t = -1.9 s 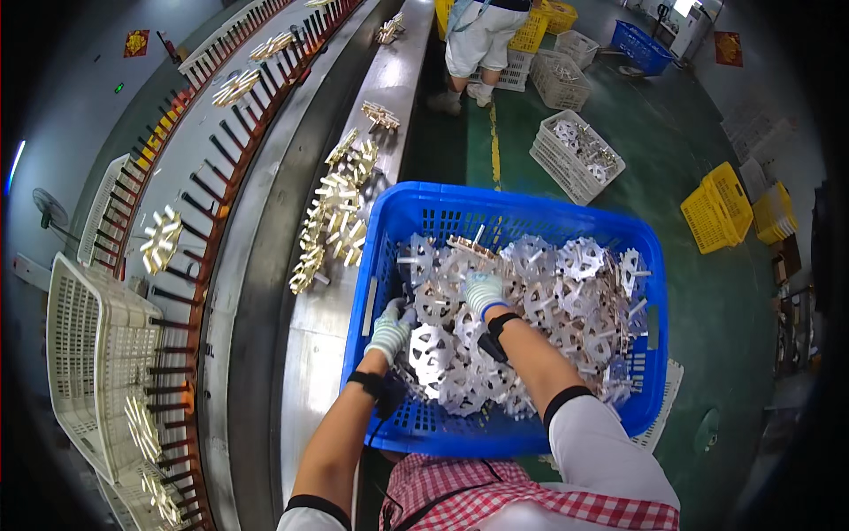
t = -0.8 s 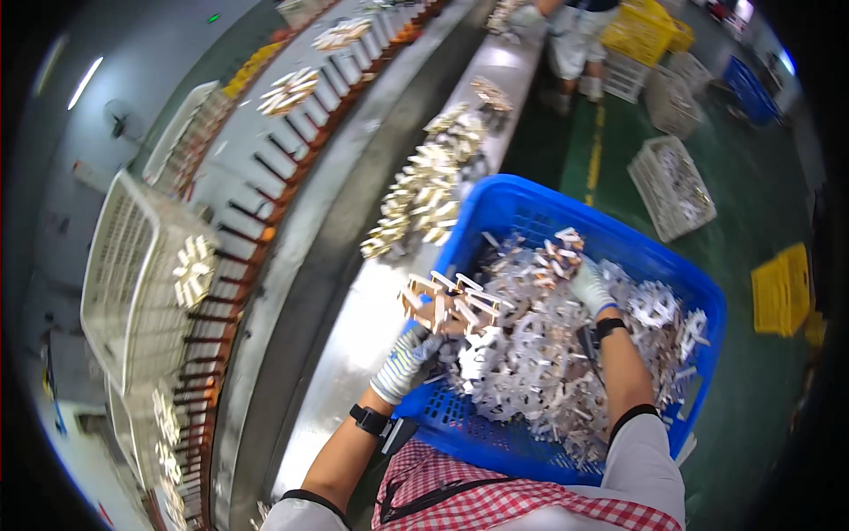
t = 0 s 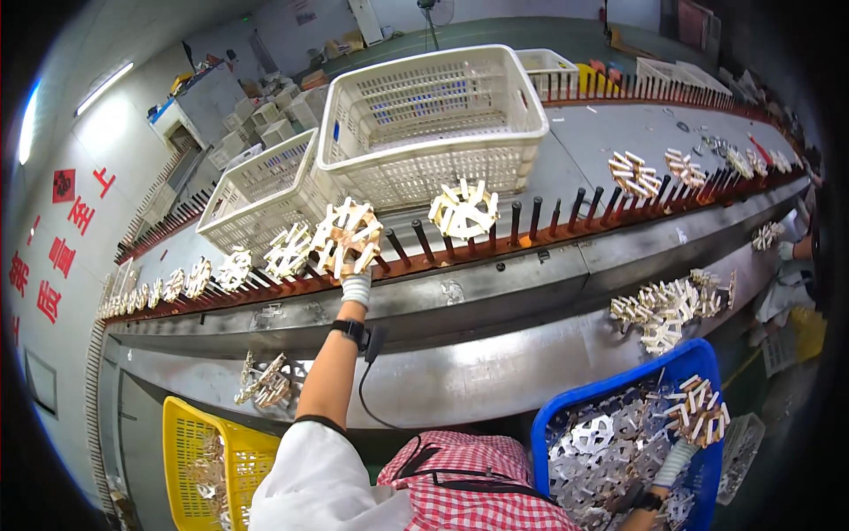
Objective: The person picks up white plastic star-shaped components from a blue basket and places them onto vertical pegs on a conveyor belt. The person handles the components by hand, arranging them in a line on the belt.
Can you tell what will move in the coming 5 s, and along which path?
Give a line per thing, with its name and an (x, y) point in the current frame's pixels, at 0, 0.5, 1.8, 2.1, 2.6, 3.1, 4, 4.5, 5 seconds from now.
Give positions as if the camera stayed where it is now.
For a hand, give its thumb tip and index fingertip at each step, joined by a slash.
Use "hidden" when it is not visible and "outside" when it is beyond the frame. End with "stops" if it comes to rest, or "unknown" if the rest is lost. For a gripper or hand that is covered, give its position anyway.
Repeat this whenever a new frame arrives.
star-shaped plastic component: (348, 239) (310, 252) (188, 301) stops
star-shaped plastic component: (690, 402) (572, 361) (411, 339) (405, 339) (345, 336) (299, 290) (266, 288) (247, 291) (238, 290)
star-shaped plastic component: (710, 422) (636, 379) (487, 348) (485, 349) (416, 332) (397, 334) (534, 225) (512, 230) (514, 235)
left hand: (362, 261)/(356, 252) (340, 268)/(336, 259) (235, 287)/(236, 279) (231, 286)/(225, 283) (322, 344)/(315, 316) (319, 303)/(313, 291) (292, 302)/(281, 305) (266, 297)/(256, 290) (306, 406)/(298, 410)
right hand: (687, 424)/(694, 415) (624, 397)/(628, 375) (476, 360)/(489, 340) (469, 365)/(483, 344) (412, 349)/(418, 337) (397, 346)/(395, 330) (522, 240)/(525, 227) (507, 259)/(509, 245) (507, 282)/(514, 266)

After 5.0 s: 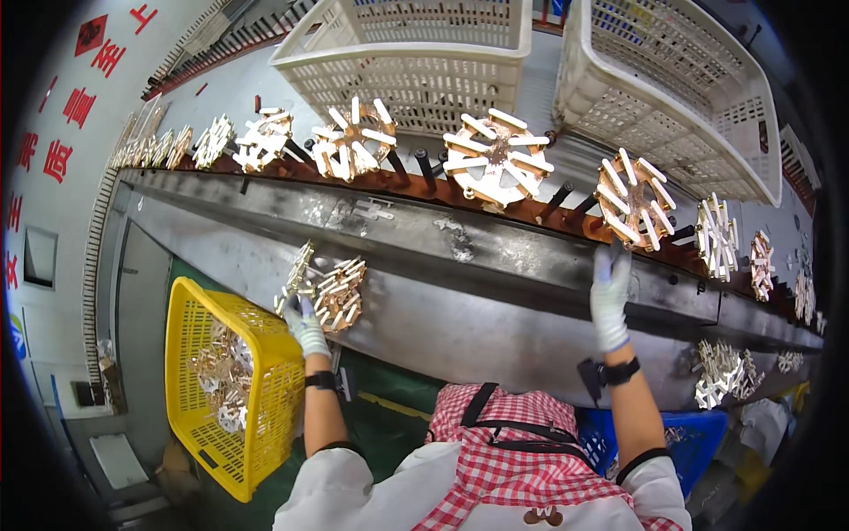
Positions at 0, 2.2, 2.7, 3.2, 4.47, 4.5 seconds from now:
star-shaped plastic component: (340, 293) (715, 191) (712, 194) hidden hidden hidden
left hand: (304, 296)/(294, 295) (714, 230)/(722, 211) (707, 228)/(704, 204) (752, 413)/(756, 401) (732, 465)/(731, 462) (737, 464)/(735, 461)
right hand: (601, 252)/(616, 235) (675, 530)/(672, 525) (667, 530)/outside (692, 515)/(698, 512) (702, 490)/(700, 490) (704, 493)/(702, 492)

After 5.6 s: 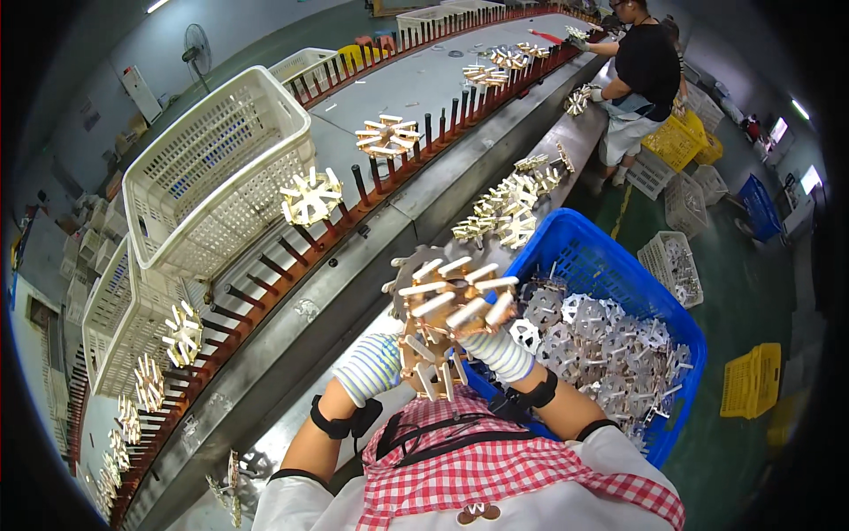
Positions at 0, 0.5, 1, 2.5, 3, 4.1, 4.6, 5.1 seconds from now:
star-shaped plastic component: (458, 292) (421, 314) (215, 352) (196, 343) stops
star-shaped plastic component: (415, 279) (380, 302) (410, 285) (321, 323) (304, 206) stops
star-shaped plastic component: (431, 361) (381, 397) (448, 328) (372, 362) (469, 268) (543, 157) (562, 113) (577, 98)
star-shaped plastic component: hidden hidden (226, 465) (226, 465) (226, 465) (247, 273) (285, 225) (285, 225)
left hand: (409, 367)/(411, 353) (387, 382)/(387, 372) (233, 357)/(223, 347) (345, 335)/(335, 307) (321, 222)/(311, 216) (230, 309)/(225, 307) (235, 299)/(219, 303) (562, 169)/(556, 153)
right hand: (441, 331)/(440, 303) (410, 343)/(402, 312) (445, 324)/(447, 308) (396, 337)/(382, 316) (458, 275)/(448, 266) (523, 170)/(506, 179) (552, 141)/(536, 136) (566, 132)/(541, 131)

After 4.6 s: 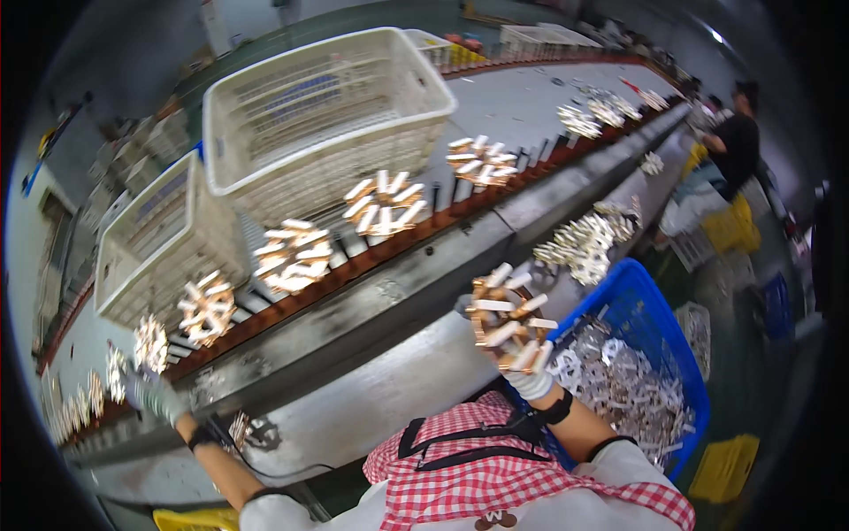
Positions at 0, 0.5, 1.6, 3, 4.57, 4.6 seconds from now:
star-shaped plastic component: (511, 319) (565, 272) (568, 134) (589, 142) hidden hidden
star-shaped plastic component: hidden hidden hidden (680, 248) (607, 182) (597, 176)
left hand: (141, 364)/(129, 361) (522, 344)/(525, 317) (507, 175)/(504, 168) (642, 306)/(650, 289) (586, 195)/(590, 190) (580, 194)/(581, 186)
right hand: (514, 312)/(485, 309) (549, 291)/(513, 283) (640, 321)/(648, 308) (654, 294)/(647, 287) (657, 286)/(662, 281) (656, 294)/(663, 288)

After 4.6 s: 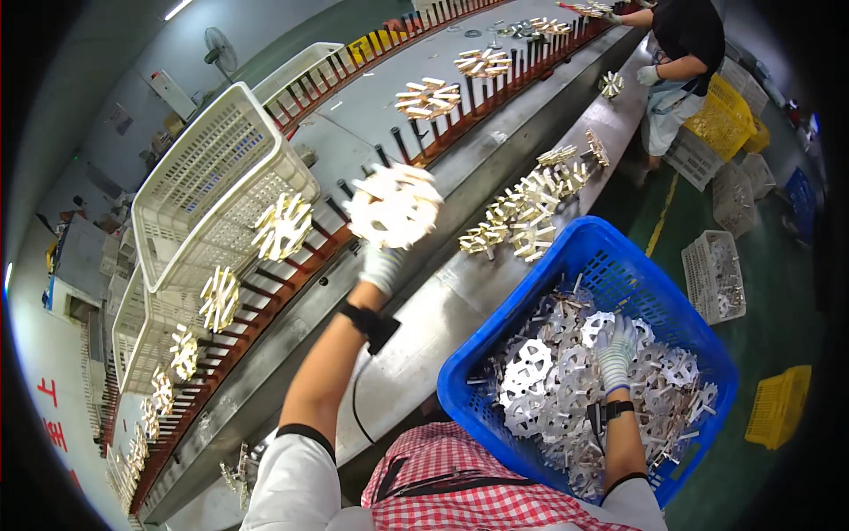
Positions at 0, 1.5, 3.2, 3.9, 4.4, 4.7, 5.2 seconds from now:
star-shaped plastic component: (394, 206) (233, 226) (255, 214) stops
star-shaped plastic component: hidden (644, 290) (467, 233) (497, 188) (513, 190) (483, 201) (432, 202)
star-shaped plastic component: hidden hidden (535, 254) (519, 205) (517, 187) (516, 177) (544, 187)
left hand: (400, 226)/(399, 207) (254, 242)/(251, 246) (441, 267)/(469, 268) (475, 243)/(492, 235) (513, 271)/(515, 239) (483, 261)/(481, 236) (406, 231)/(418, 212)
right hand: (606, 333)/(622, 315) (599, 355)/(588, 342) (563, 276)/(566, 273) (541, 236)/(541, 233) (528, 211)/(524, 195) (532, 226)/(516, 249) (532, 228)/(532, 220)

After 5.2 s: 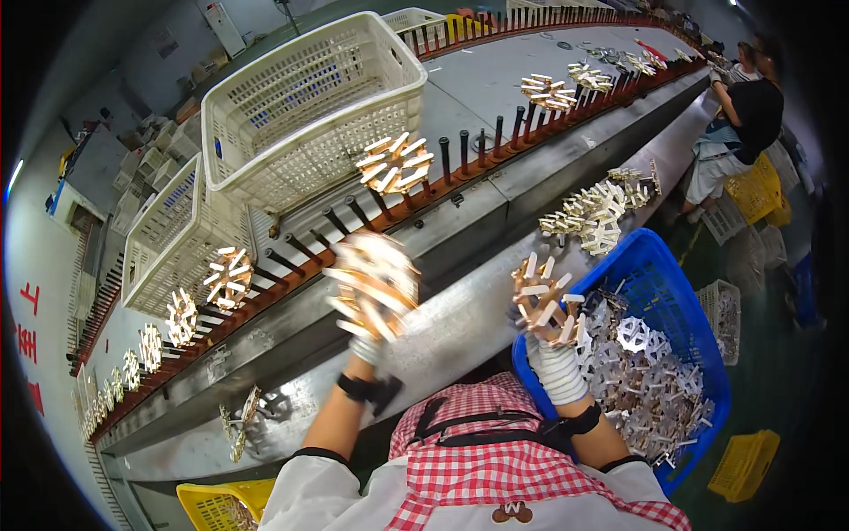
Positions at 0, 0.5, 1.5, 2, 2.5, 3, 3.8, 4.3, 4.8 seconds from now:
star-shaped plastic component: (371, 285) (266, 242) (251, 264) (251, 264) hidden hidden hidden hidden hidden
star-shaped plastic component: (545, 297) (514, 302) (409, 149) (490, 122) (490, 122) hidden hidden hidden hidden
star-shaped plastic component: hidden hidden hidden (634, 291) (635, 294) (690, 255) (688, 222) (640, 163) (525, 76)
left hand: (350, 303)/(360, 288) (288, 265)/(280, 258) (394, 178)/(382, 166) (414, 185)/(396, 178) (587, 266)/(585, 258) (677, 282)/(668, 285) (686, 237)/(665, 253) (642, 185)/(631, 201) (537, 99)/(523, 103)
right hand: (522, 324)/(527, 308) (497, 321)/(501, 290) (591, 291)/(592, 268) (650, 325)/(649, 325) (619, 297)/(623, 293) (676, 290)/(671, 286) (743, 323)/(743, 325) (760, 360)/(762, 359) (736, 347)/(735, 348)

